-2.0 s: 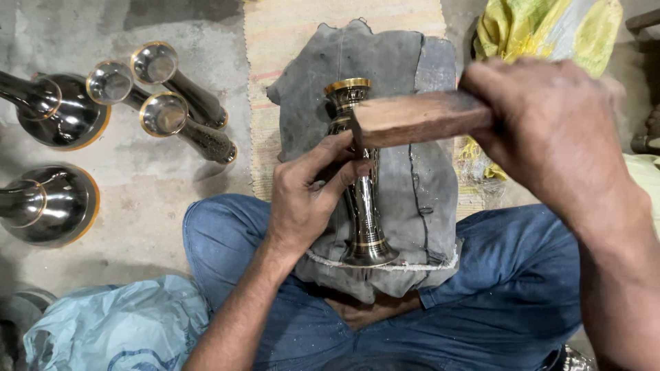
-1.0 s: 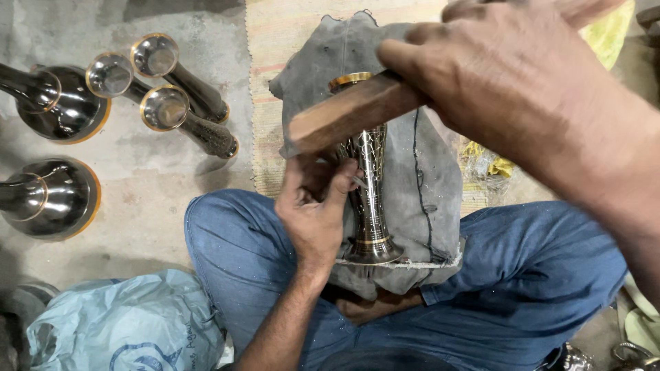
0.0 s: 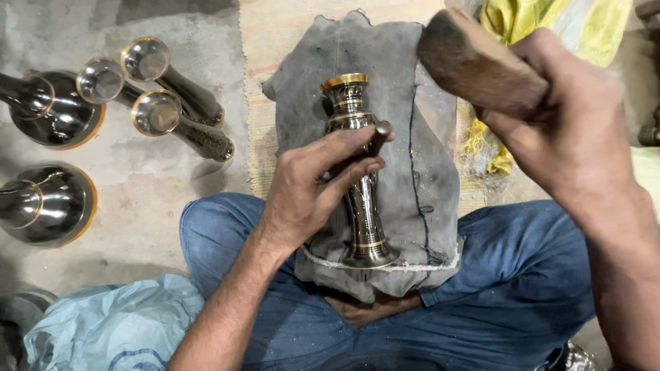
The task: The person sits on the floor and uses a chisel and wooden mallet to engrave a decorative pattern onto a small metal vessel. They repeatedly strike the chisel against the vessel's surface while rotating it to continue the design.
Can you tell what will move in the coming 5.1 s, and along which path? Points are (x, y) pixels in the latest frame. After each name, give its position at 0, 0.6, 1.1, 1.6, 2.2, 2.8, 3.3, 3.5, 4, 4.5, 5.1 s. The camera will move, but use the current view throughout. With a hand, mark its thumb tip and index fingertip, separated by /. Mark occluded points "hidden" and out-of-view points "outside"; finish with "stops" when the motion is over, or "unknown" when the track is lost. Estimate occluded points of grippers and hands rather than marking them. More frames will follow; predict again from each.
wooden mallet stick: (516, 88) (461, 85) (444, 98) (475, 112) (379, 106) (482, 96) (502, 116) (496, 139) (511, 145) (517, 164) (495, 167)
small metal chisel: (371, 146) (346, 147) (340, 154) (361, 160) (309, 156) (362, 147) (375, 150) (389, 157) (413, 170) (386, 150) (399, 176)
left hand: (374, 170)/(375, 130) (360, 165)/(350, 139) (357, 169)/(337, 144) (376, 176)/(371, 152) (324, 165)/(305, 140) (373, 156)/(367, 120) (387, 164)/(387, 129) (395, 174)/(405, 139) (400, 187)/(423, 156) (382, 171)/(399, 135) (385, 189)/(412, 164)
right hand: (488, 111)/(506, 66) (454, 101)/(465, 58) (439, 107)/(443, 63) (453, 131)/(473, 95) (351, 149)/(361, 68) (463, 119)/(480, 75) (492, 130)/(509, 104) (488, 150)/(505, 128) (480, 129)/(500, 135) (482, 123)/(505, 127) (479, 133)/(504, 138)

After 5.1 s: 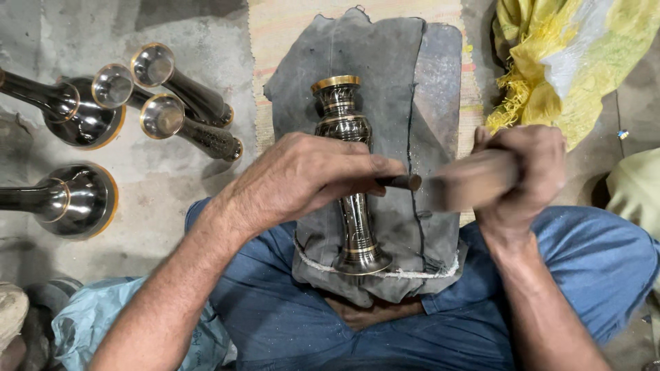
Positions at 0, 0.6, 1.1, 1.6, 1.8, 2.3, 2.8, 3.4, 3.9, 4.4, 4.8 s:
wooden mallet stick: (493, 172) (465, 138) (349, 69) (397, 123) (426, 105) (446, 98) (486, 149) (519, 167) (478, 157) (400, 98) (338, 75)
small metal chisel: (384, 182) (338, 164) (259, 213) (307, 196) (313, 192) (327, 165) (364, 173) (370, 171) (354, 177) (318, 164) (272, 207)
left hand: (370, 196)/(397, 170) (342, 174)/(344, 140) (271, 206)/(268, 188) (336, 180)/(311, 169) (340, 178)/(314, 179) (348, 178)/(325, 148) (378, 191)/(380, 154) (366, 196)/(378, 159) (364, 192)/(364, 153) (330, 175)/(323, 156) (280, 205)/(271, 189)
right hand: (477, 134)/(502, 141) (459, 151)/(470, 123) (323, 103)/(342, 59) (394, 138)/(373, 87) (397, 115)/(403, 75) (438, 124)/(452, 80) (479, 161)/(496, 133) (484, 166)/(512, 154) (466, 161)/(482, 144) (400, 119)/(395, 47) (334, 96)/(351, 57)

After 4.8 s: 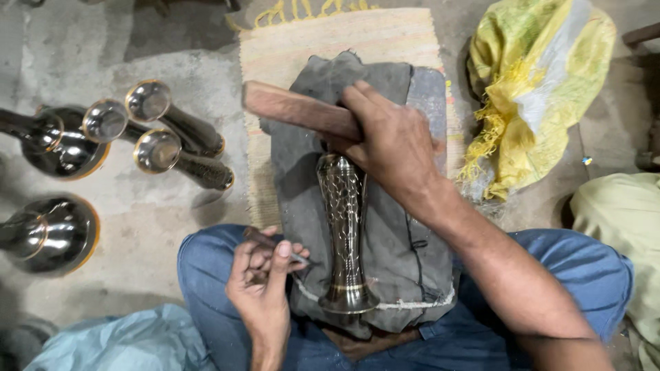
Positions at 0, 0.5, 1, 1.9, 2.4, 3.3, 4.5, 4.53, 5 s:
wooden mallet stick: (340, 122) (338, 125) (393, 123) (508, 188) (469, 158) (445, 150) (465, 179) (467, 180) (458, 199)
small metal chisel: (276, 246) (326, 230) (349, 220) (403, 212) (353, 218) (345, 204) (333, 243) (335, 244) (330, 259)
left hand: (285, 244)/(275, 228) (338, 230)/(321, 211) (369, 226)/(352, 197) (402, 235)/(407, 197) (374, 222)/(358, 201) (359, 223)/(336, 195) (353, 230)/(328, 218) (354, 231)/(329, 220) (357, 235)/(337, 230)
right hand: (336, 140)/(352, 106) (325, 141)/(346, 112) (370, 135)/(392, 107) (479, 207)/(504, 180) (460, 165)/(469, 140) (437, 170)/(446, 131) (454, 164)/(448, 150) (453, 165)/(452, 153) (449, 181)/(456, 165)

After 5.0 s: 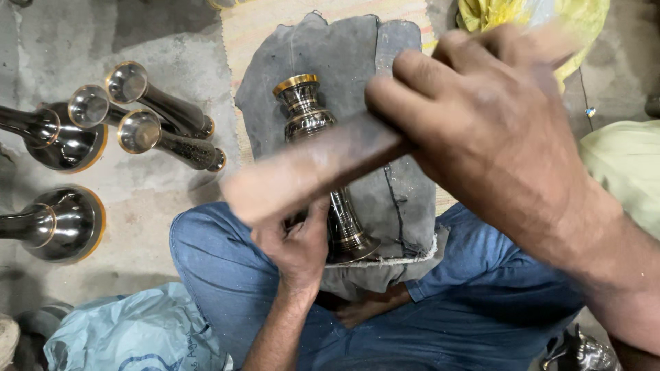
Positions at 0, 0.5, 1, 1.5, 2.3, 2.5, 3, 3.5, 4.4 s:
wooden mallet stick: (397, 129) (433, 110) (425, 100) (426, 93) (452, 139) (489, 131) (466, 145) (437, 114) (360, 113)
small metal chisel: (297, 214) (308, 187) (319, 168) (346, 149) (377, 160) (380, 161) (370, 157) (312, 154) (283, 192)
left hand: (323, 190)/(302, 185) (331, 181)/(307, 173) (344, 173)/(324, 149) (356, 169)/(339, 136) (365, 185)/(383, 151) (370, 184)/(388, 153) (361, 182)/(371, 151) (322, 171)/(309, 140) (305, 176)/(294, 192)
right hand: (388, 112)/(388, 90) (421, 103)/(413, 83) (416, 117)/(426, 77) (428, 124)/(437, 109) (432, 150)/(450, 118) (447, 141)/(459, 134) (446, 152)/(446, 139) (430, 129)/(446, 100) (355, 102)/(359, 82)

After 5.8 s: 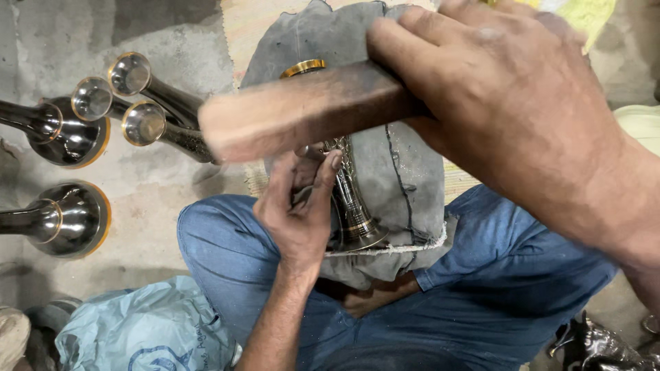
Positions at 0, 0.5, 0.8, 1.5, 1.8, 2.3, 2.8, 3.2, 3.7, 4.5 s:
wooden mallet stick: (397, 88) (451, 70) (436, 84) (461, 133) (507, 162) (457, 181) (470, 155) (496, 149) (507, 125) (399, 63)
small metal chisel: (307, 155) (319, 158) (322, 137) (367, 144) (381, 162) (387, 192) (357, 137) (366, 151) (356, 150) (292, 143)
left hand: (331, 161)/(310, 158) (348, 158)/(329, 141) (341, 154)/(326, 124) (363, 164)/(373, 135) (365, 180)/(384, 158) (335, 182)/(388, 174) (354, 160)/(368, 131) (353, 167)/(376, 140) (344, 170)/(360, 144) (319, 151)/(312, 132)
right hand: (403, 86)/(413, 60) (424, 74)/(432, 45) (426, 106)/(439, 65) (453, 124)/(470, 121) (461, 128)/(477, 134) (441, 129)/(452, 141) (448, 123)/(463, 129) (460, 118)/(484, 120) (455, 118)/(473, 121) (394, 70)/(390, 33)

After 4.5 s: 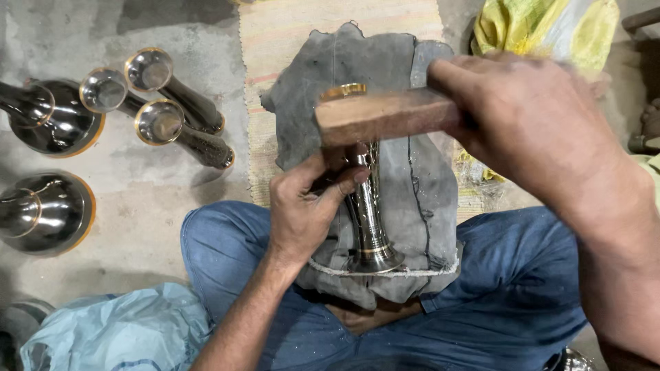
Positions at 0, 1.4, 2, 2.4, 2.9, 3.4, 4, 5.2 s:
wooden mallet stick: (454, 108) (495, 126) (472, 177) (469, 172) (487, 161) (496, 135) (495, 108) (514, 144)
small metal chisel: (335, 167) (408, 147) (424, 163) (423, 172) (401, 157) (404, 155) (363, 158) (402, 167)
left hand: (362, 178)/(355, 159) (413, 168)/(406, 134) (424, 183)/(432, 152) (416, 190)/(427, 166) (405, 176)/(405, 131) (412, 175)/(406, 134) (379, 169)/(362, 133) (402, 187)/(403, 152)
right hand: (446, 113)/(451, 82) (474, 141)/(498, 124) (461, 183)/(479, 170) (459, 177)/(474, 169) (461, 170)/(484, 150) (484, 152)/(513, 119) (494, 141)/(515, 110) (497, 168)/(527, 139)

